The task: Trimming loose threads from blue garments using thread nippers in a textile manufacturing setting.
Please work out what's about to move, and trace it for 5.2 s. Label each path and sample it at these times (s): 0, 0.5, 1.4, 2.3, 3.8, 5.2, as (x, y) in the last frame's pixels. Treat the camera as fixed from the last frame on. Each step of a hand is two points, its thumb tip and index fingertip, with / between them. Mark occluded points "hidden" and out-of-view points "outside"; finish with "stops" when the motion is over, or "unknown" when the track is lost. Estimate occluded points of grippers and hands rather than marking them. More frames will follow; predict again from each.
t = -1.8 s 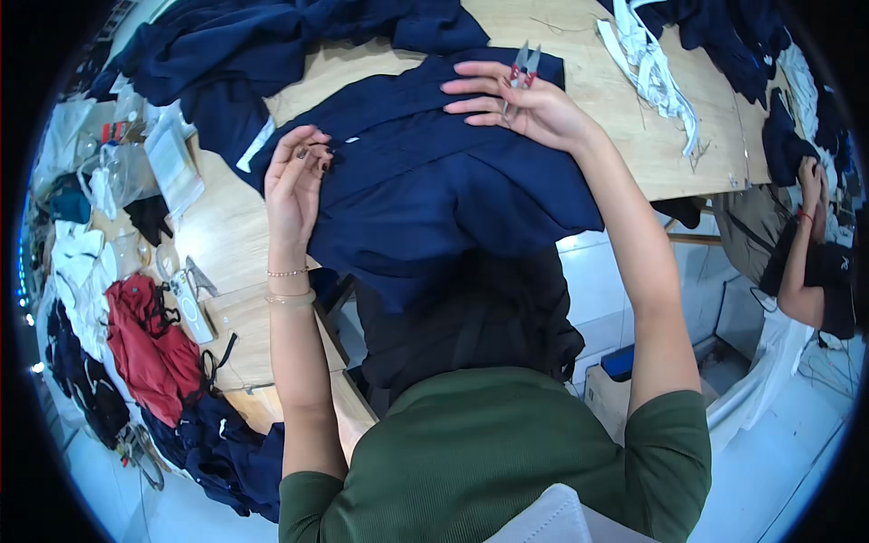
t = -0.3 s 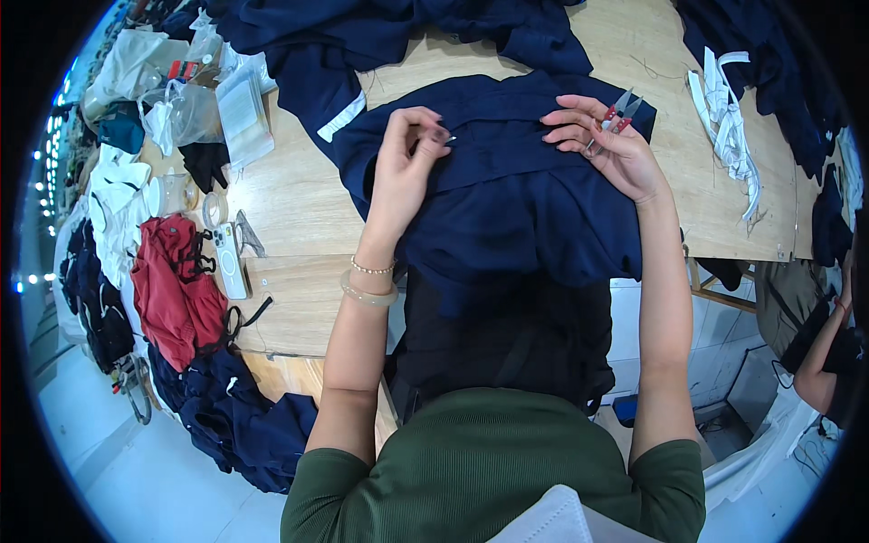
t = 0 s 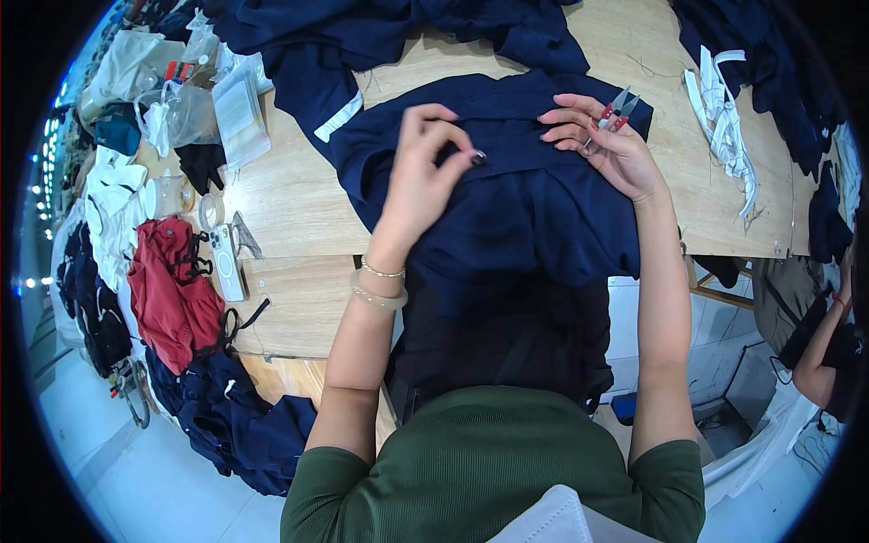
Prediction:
red-handled thread nippers: (615, 117) (559, 112) (524, 168) (525, 133) hidden (539, 121)
left hand: (467, 155)/(459, 147) (481, 189)/(484, 146) (479, 188)/(484, 142) (473, 187)/(478, 149) (485, 166)/(465, 145) (470, 165)/(467, 156)
right hand: (591, 121)/(557, 99) (561, 115)/(559, 119) (526, 174)/(540, 170) (513, 150)/(525, 156) unknown

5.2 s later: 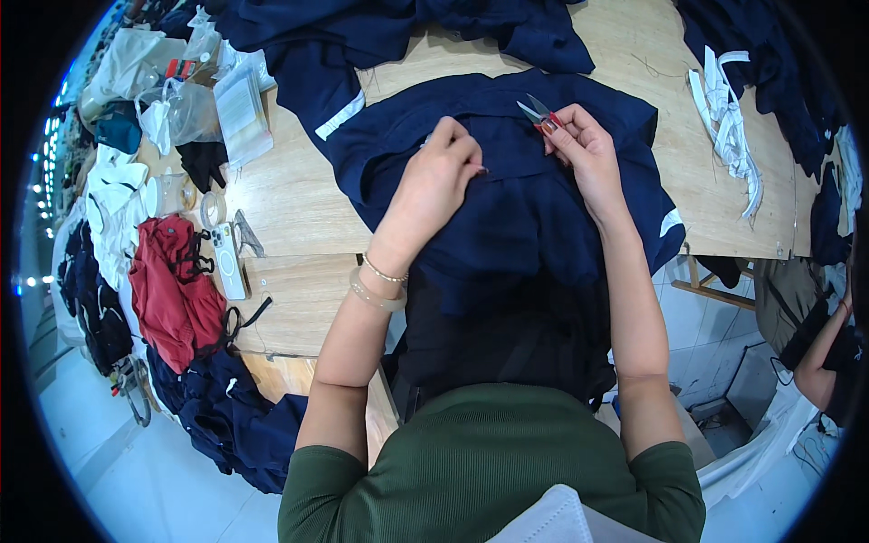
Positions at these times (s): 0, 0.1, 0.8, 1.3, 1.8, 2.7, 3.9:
red-handled thread nippers: (545, 121) (546, 120) (544, 127) (547, 158) (531, 154) (524, 153) (545, 143)
left hand: (475, 164)/(472, 155) (464, 154)/(466, 150) (485, 165)/(483, 157) (484, 150)/(485, 132) (485, 147)/(479, 124) (484, 145)/(475, 121) (489, 167)/(482, 149)
right hand: (549, 124)/(546, 130) (549, 124)/(546, 129) (554, 121)/(550, 130) (544, 165)/(550, 148) (527, 163)/(534, 150) (520, 162)/(528, 150) (535, 151)/(540, 139)

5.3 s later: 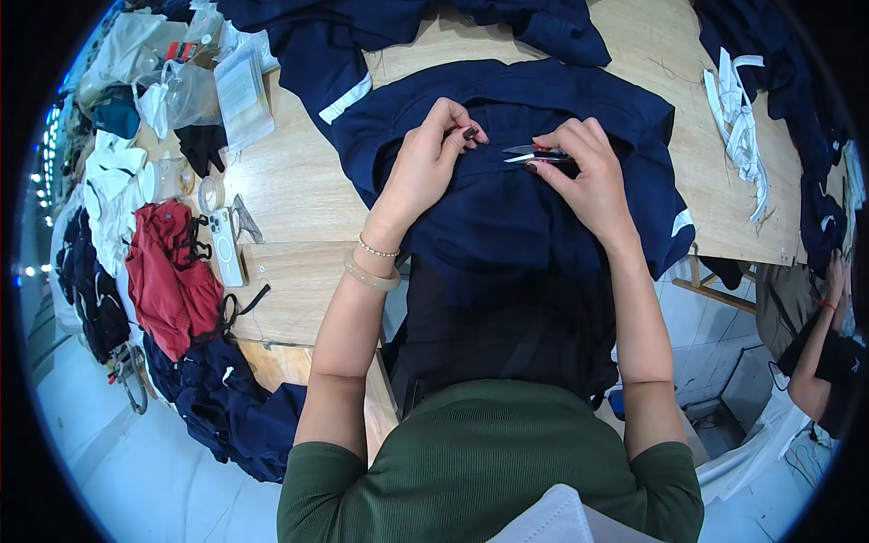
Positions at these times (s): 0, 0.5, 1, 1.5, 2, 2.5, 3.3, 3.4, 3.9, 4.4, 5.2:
red-handled thread nippers: (539, 155) (533, 145) (531, 139) (549, 147) (540, 146) (536, 146) (542, 139) (539, 139) (541, 136) (543, 147) (533, 145)
left hand: (464, 128)/(467, 128) (465, 140)/(470, 132) (502, 166)/(493, 141) (489, 138)/(487, 138) (493, 134)/(491, 130) (492, 133)/(491, 131) (489, 125)/(491, 123) (489, 126)/(492, 122) (460, 115)/(467, 105) (476, 155)/(483, 145) (478, 149)/(479, 135)
right hand: (537, 166)/(543, 146) (526, 159)/(532, 137) (527, 152)/(532, 129) (546, 152)/(553, 143) (536, 150)/(543, 143) (534, 152)/(541, 144) (540, 146)/(546, 136) (538, 145)/(544, 135) (539, 144)/(544, 133) (541, 153)/(546, 136) (532, 154)/(538, 142)

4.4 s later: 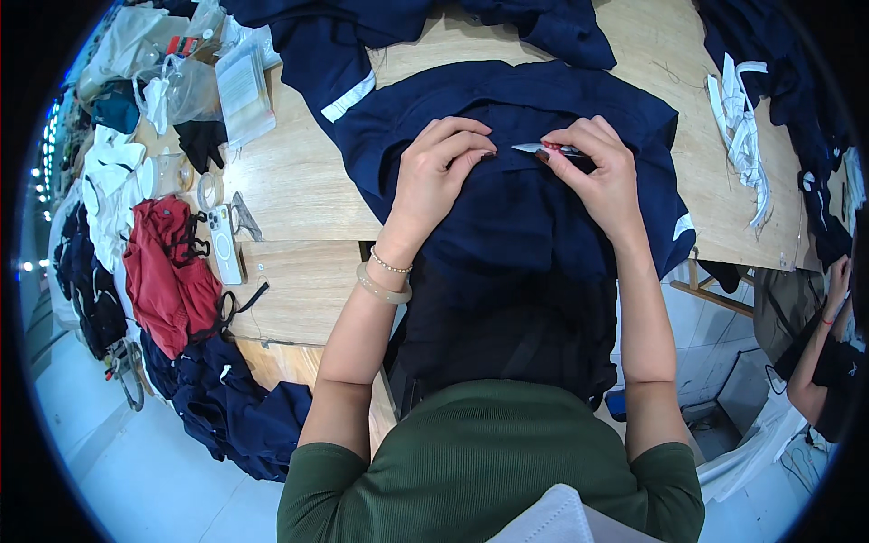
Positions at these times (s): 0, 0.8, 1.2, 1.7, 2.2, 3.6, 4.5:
red-handled thread nippers: (549, 149) (539, 147) (563, 154) (546, 162) (544, 150) (543, 164) (536, 165)
left hand: (481, 155)/(488, 146) (483, 149)/(484, 135) (494, 176)/(502, 123) (502, 178)/(477, 113) (502, 179)/(475, 114) (496, 174)/(468, 110) (496, 179)/(477, 114)
right hand: (547, 156)/(552, 139) (537, 156)/(543, 144) (557, 167)/(567, 146) (539, 173)/(550, 150) (526, 167)/(536, 141) (532, 177)/(550, 159) (534, 180)/(552, 163)

